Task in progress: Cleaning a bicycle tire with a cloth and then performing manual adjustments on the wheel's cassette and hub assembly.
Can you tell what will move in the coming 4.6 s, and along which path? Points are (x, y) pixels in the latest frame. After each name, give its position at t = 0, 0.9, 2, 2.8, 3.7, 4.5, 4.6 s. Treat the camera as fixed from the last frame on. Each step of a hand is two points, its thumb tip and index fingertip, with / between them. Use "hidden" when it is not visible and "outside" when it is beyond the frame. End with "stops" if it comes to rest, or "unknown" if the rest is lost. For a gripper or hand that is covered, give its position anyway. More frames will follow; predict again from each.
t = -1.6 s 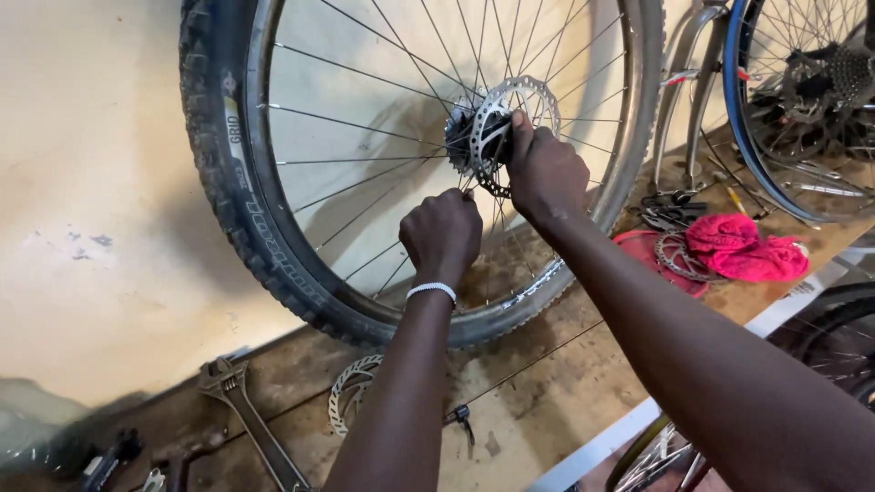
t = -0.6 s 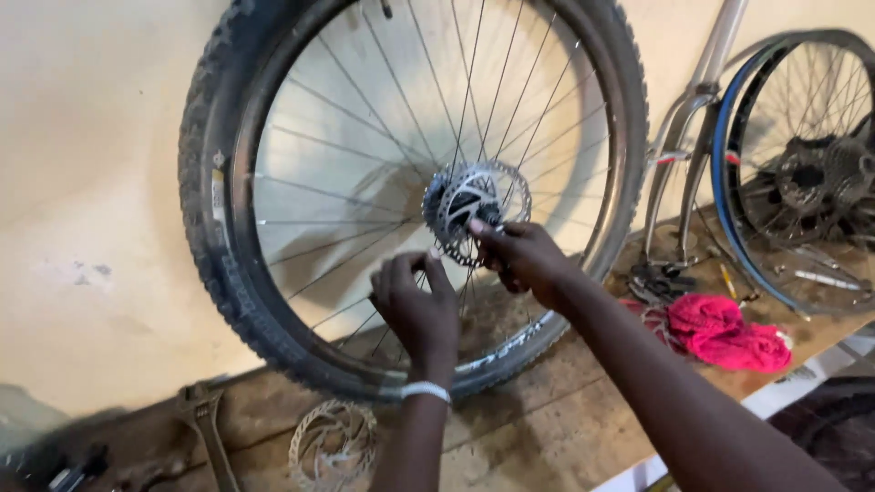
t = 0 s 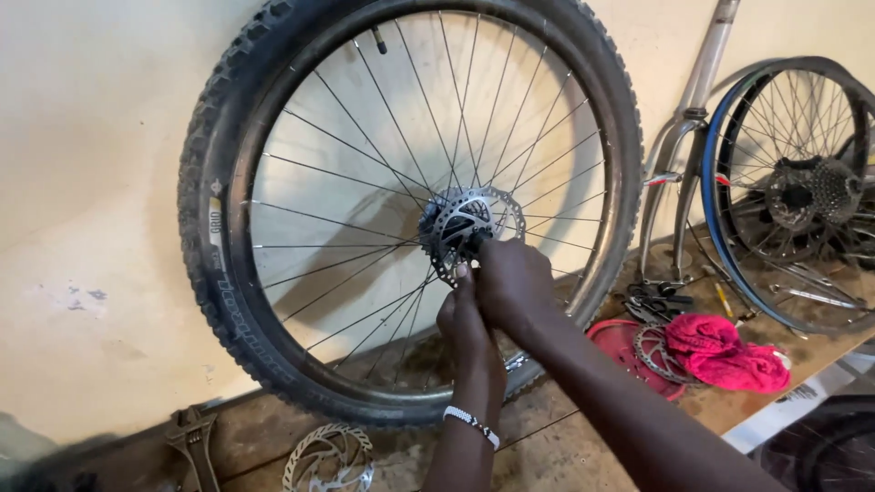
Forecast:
black folding multi-tool: (474, 260) (494, 271) (487, 302) (482, 294) (495, 290) stops
left hand: (464, 265)/(487, 275) (482, 272)/(504, 273) (476, 264)/(494, 287) (478, 278)/(496, 287) (488, 272)/(492, 271) stops
right hand: (467, 276)/(491, 281) (486, 276)/(499, 263) (486, 291)/(501, 289) (469, 298)/(492, 298) (508, 291)/(514, 289) (503, 274)/(513, 287) (503, 279)/(511, 287)

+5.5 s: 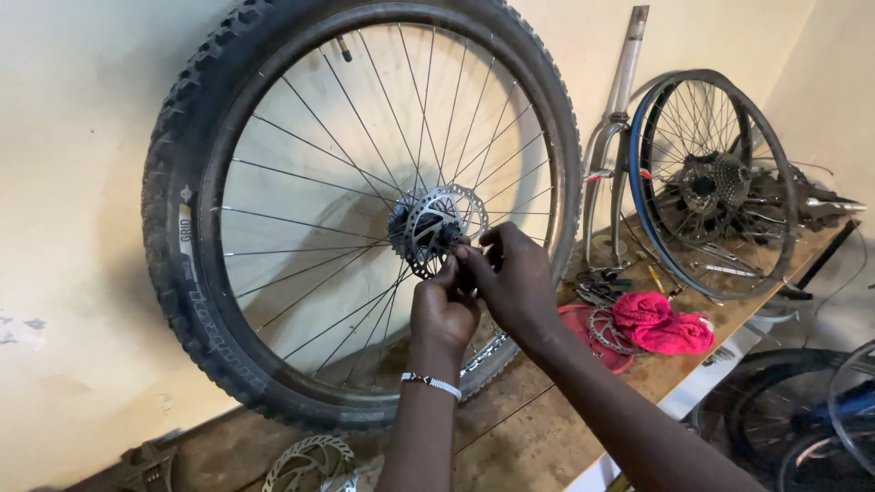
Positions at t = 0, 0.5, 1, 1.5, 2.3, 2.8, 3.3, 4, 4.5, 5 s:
right hand: (466, 249)/(480, 252) (465, 262)/(475, 273) (474, 286)/(483, 259) (470, 267)/(491, 276) (471, 267)/(483, 251) (478, 287)/(472, 268) (489, 285)/(483, 271) (479, 260)/(484, 271) (479, 268)/(480, 261) (470, 262)/(480, 267)

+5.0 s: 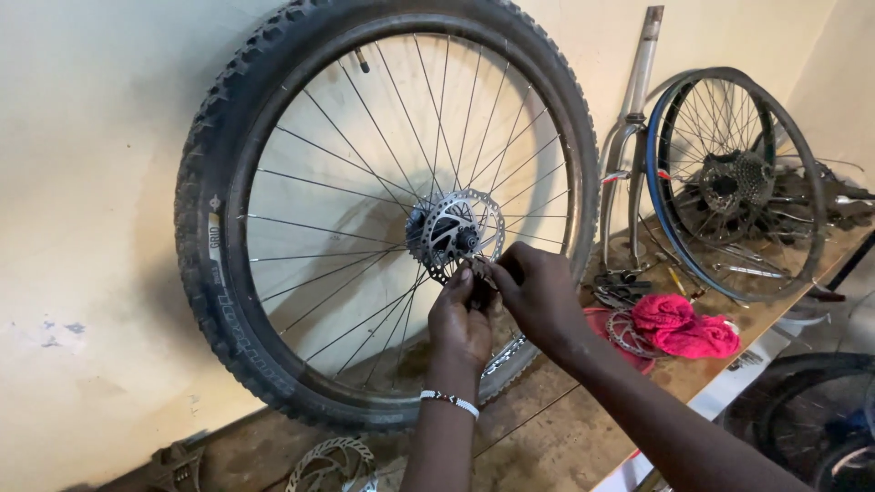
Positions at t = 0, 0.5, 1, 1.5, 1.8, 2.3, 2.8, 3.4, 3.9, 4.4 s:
left hand: (466, 267)/(471, 261) (472, 250)/(479, 263) (460, 240)/(483, 253) (478, 255)/(486, 257) (468, 257)/(479, 267) (465, 252)/(476, 257) (460, 257)/(478, 266) (477, 261)/(481, 260) (463, 261)/(472, 265) (479, 248)/(485, 254)
right hand: (488, 266)/(498, 271) (485, 274)/(504, 257) (491, 272)/(483, 260) (505, 243)/(498, 281) (491, 255)/(499, 264) (479, 251)/(498, 240) (499, 267)/(495, 260) (507, 234)/(501, 263) (503, 268)/(496, 253) (510, 274)/(496, 265)

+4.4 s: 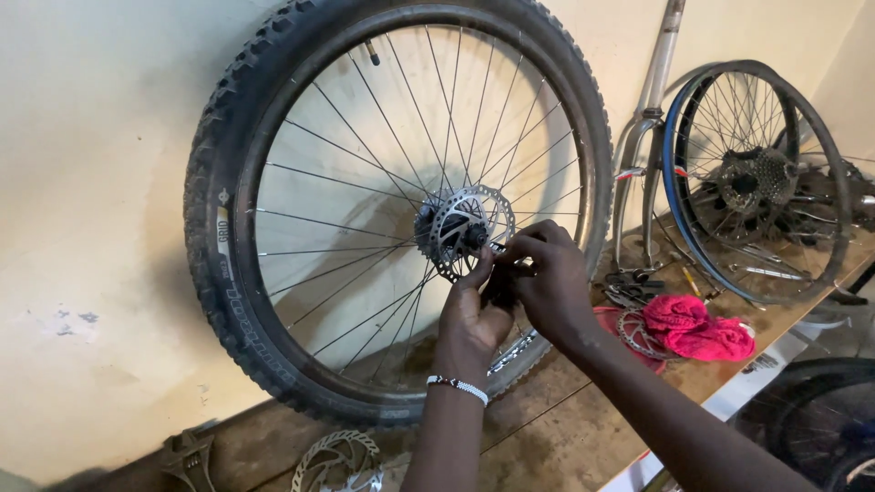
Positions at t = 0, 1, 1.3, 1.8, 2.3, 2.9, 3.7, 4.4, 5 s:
black folding multi-tool: (502, 269) (493, 264) (489, 269) (491, 271) (493, 269) (492, 269) (531, 303) (651, 376) (658, 369)
left hand: (487, 245)/(493, 250) (467, 251)/(475, 259) (466, 243)/(476, 256) (471, 242)/(480, 247) (472, 245)/(482, 248) (470, 241)/(483, 245) (519, 278)/(524, 286) (624, 365)/(626, 369) (615, 350)/(629, 354)
right hand: (517, 271)/(503, 262) (502, 265)/(499, 248) (504, 270)/(494, 260) (502, 272)/(499, 250) (497, 262)/(509, 261) (502, 282)/(506, 246) (530, 305)/(534, 304) (655, 354)/(638, 361) (661, 351)/(642, 359)

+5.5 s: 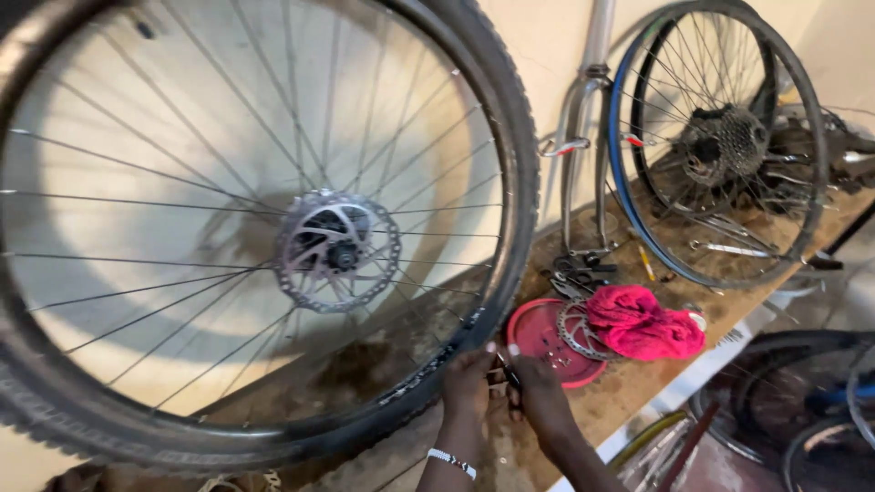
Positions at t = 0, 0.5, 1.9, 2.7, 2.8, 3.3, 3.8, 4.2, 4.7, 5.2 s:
bicycle wheel with knobby tire and disc rotor: (294, 232) (294, 232) (296, 230) (256, 242) (256, 242) (250, 254) (250, 247) stops
black folding multi-tool: (507, 372) (372, 346) (402, 191) (431, 279) (425, 279) (393, 277) (361, 275) (351, 287) (350, 277) (349, 284)
left hand: (494, 344)/(496, 360) (354, 319)/(365, 330) (318, 329)/(313, 329) (328, 334)/(335, 325) (261, 310)/(272, 313) (193, 251)/(187, 247) (218, 243)/(198, 253) (217, 238)/(200, 250) (215, 235)/(200, 244) (224, 239)/(204, 247)
right hand: (515, 357)/(511, 384) (378, 316)/(381, 363) (398, 133)/(399, 166) (414, 263)/(418, 283) (412, 278)/(403, 301) (362, 289)/(363, 307) (360, 281)/(359, 301) (350, 281)/(349, 299) (358, 267)/(347, 291) (357, 263)/(368, 283)

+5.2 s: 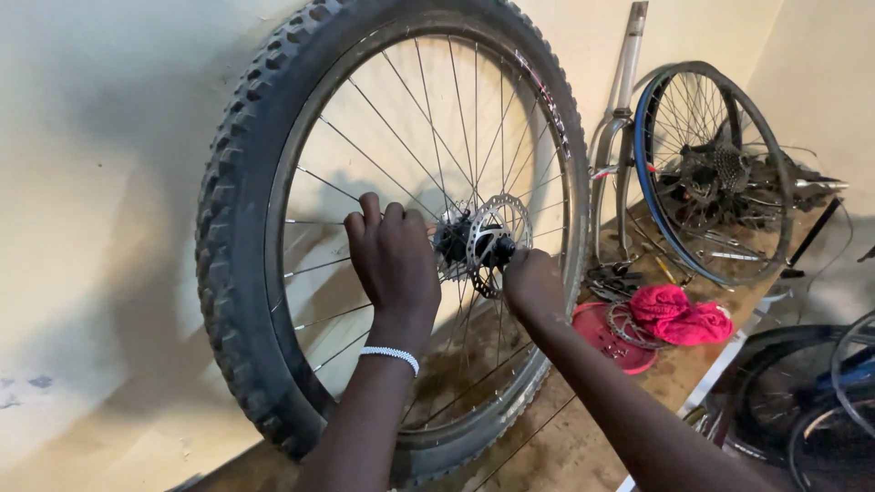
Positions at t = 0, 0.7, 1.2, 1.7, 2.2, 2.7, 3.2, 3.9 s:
bicycle wheel with knobby tire and disc rotor: (435, 235) (438, 240) (461, 251) (473, 250) (475, 247) (472, 246) (469, 246) (465, 253)
black folding multi-tool: (519, 267) (518, 275) (547, 270) (550, 267) (550, 269) (550, 271) hidden hidden
left hand: (432, 228)/(415, 236) (259, 133)/(171, 117) (321, 149)/(277, 129) (400, 156)/(375, 142) (403, 149)/(378, 138) (410, 154)/(384, 137) (437, 152)/(406, 147) (444, 138)/(410, 137)
right hand: (517, 252)/(512, 273) (526, 254)/(519, 275) (556, 257)/(540, 276) (560, 256)/(547, 270) (562, 255)/(547, 267) (564, 256)/(550, 270) (574, 246)/(550, 270) (576, 244)/(547, 273)

